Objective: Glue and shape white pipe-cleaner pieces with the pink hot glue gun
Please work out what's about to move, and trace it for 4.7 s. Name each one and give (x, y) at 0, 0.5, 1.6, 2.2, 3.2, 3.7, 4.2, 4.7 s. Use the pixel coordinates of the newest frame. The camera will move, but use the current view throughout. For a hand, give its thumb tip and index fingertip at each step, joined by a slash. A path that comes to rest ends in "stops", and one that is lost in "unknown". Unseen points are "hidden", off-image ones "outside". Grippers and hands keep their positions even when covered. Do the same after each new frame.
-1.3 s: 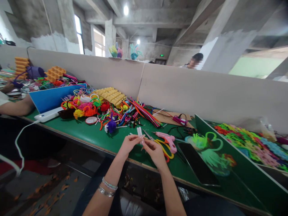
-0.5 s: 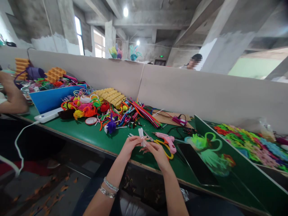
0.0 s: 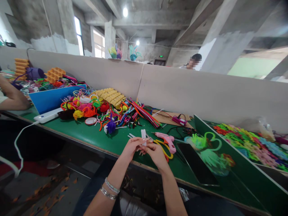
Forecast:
pair of white pipe-cleaner pieces: (144, 137) (143, 137) (139, 137) (139, 137) (137, 137) (129, 134) (126, 134) (125, 134)
pair of white pipe-cleaner pieces: (131, 136) (131, 136) (131, 136) (131, 136) (131, 136) (131, 136) (138, 139) (139, 133)
left hand: (146, 139)/(146, 142) (146, 140)/(145, 141) (138, 137)/(142, 134) (135, 137)/(140, 133) (135, 137)/(140, 133) (128, 135)/(123, 123) (128, 133)/(125, 128) (140, 134)/(142, 133)
right hand: (141, 146)/(139, 148) (141, 146)/(139, 148) (143, 148)/(145, 140) (146, 145)/(144, 141) (144, 146)/(143, 140) (140, 147)/(138, 139) (144, 144)/(141, 142) (144, 142)/(142, 138)

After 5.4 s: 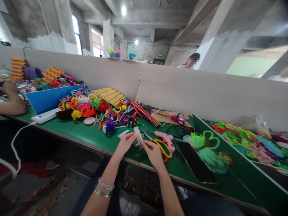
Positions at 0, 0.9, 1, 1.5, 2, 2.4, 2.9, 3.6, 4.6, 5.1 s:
left hand: (139, 134)/(143, 135) (139, 135)/(140, 133) (139, 135)/(140, 133) (139, 134)/(141, 134) (138, 134)/(141, 134) (139, 136)/(138, 137) (135, 134)/(137, 135) (135, 137)/(137, 139) (136, 134)/(136, 137) (134, 133)/(135, 135)
right hand: (141, 142)/(138, 142) (144, 142)/(140, 138) (145, 142)/(142, 138) (146, 143)/(142, 136) (143, 142)/(141, 140) (145, 140)/(143, 140) (143, 142)/(140, 142) (145, 143)/(143, 144) (168, 141)/(174, 140) (164, 140)/(170, 143)

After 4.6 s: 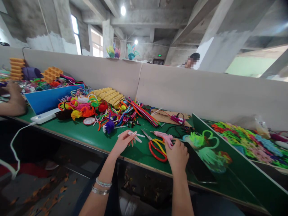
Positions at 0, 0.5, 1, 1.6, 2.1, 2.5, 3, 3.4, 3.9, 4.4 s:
pink hot glue gun: (166, 138) (166, 137) (170, 132) (182, 131) (160, 133) (157, 133) stops
pair of white pipe-cleaner pieces: (136, 136) (136, 134) (132, 132) (133, 132) (135, 133) stops
left hand: (136, 133)/(136, 137) (134, 133)/(134, 135) (129, 130)/(130, 132) (129, 131)/(127, 131) (131, 132)/(128, 131) stops
right hand: (167, 141)/(174, 140) (164, 140)/(169, 143) (167, 137)/(173, 139) (172, 136)/(177, 137) (156, 140)/(163, 135) stops

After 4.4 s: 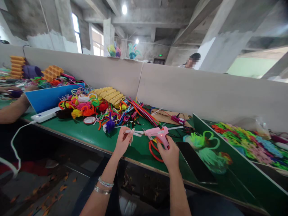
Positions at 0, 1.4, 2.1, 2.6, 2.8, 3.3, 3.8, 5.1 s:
pink hot glue gun: (159, 134) (160, 133) (167, 135) (167, 136) stops
pair of white pipe-cleaner pieces: (136, 133) (135, 132) (134, 131) (128, 128) (129, 128) (140, 132) (143, 134) (144, 138)
left hand: (132, 132)/(130, 131) (131, 131)/(128, 131) (130, 130)/(128, 130) (126, 127)/(122, 128) (126, 127)/(123, 128) (137, 131)/(133, 132) (140, 133)/(137, 135) (141, 140)/(145, 135)
right hand: (158, 140)/(162, 136) (158, 141)/(164, 135) (162, 138)/(170, 137) (167, 139)/(170, 139) (167, 139)/(171, 137) (143, 141)/(139, 137) (145, 139)/(143, 136) (146, 141)/(144, 139)

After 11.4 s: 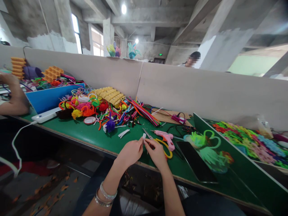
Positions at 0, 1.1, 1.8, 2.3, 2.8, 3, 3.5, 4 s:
pair of white pipe-cleaner pieces: (124, 133) (124, 133) (124, 133) (123, 131) (137, 137) (138, 137) (138, 136) (139, 138)
pair of white pipe-cleaner pieces: (144, 137) (144, 139) (138, 142) stops
left hand: (142, 145)/(145, 138) (142, 142)/(142, 136) (122, 137)/(122, 129) (121, 132)/(123, 132) (133, 139)/(135, 138) (134, 139)/(135, 137) (134, 137)/(136, 136) (137, 136)/(137, 136)
right hand: (145, 142)/(142, 140) (147, 142)/(144, 139) (141, 143)/(139, 145) (140, 142)/(142, 151) (149, 138)/(150, 133) (147, 139)/(146, 133) (146, 140)/(145, 136) (146, 139)/(147, 134)

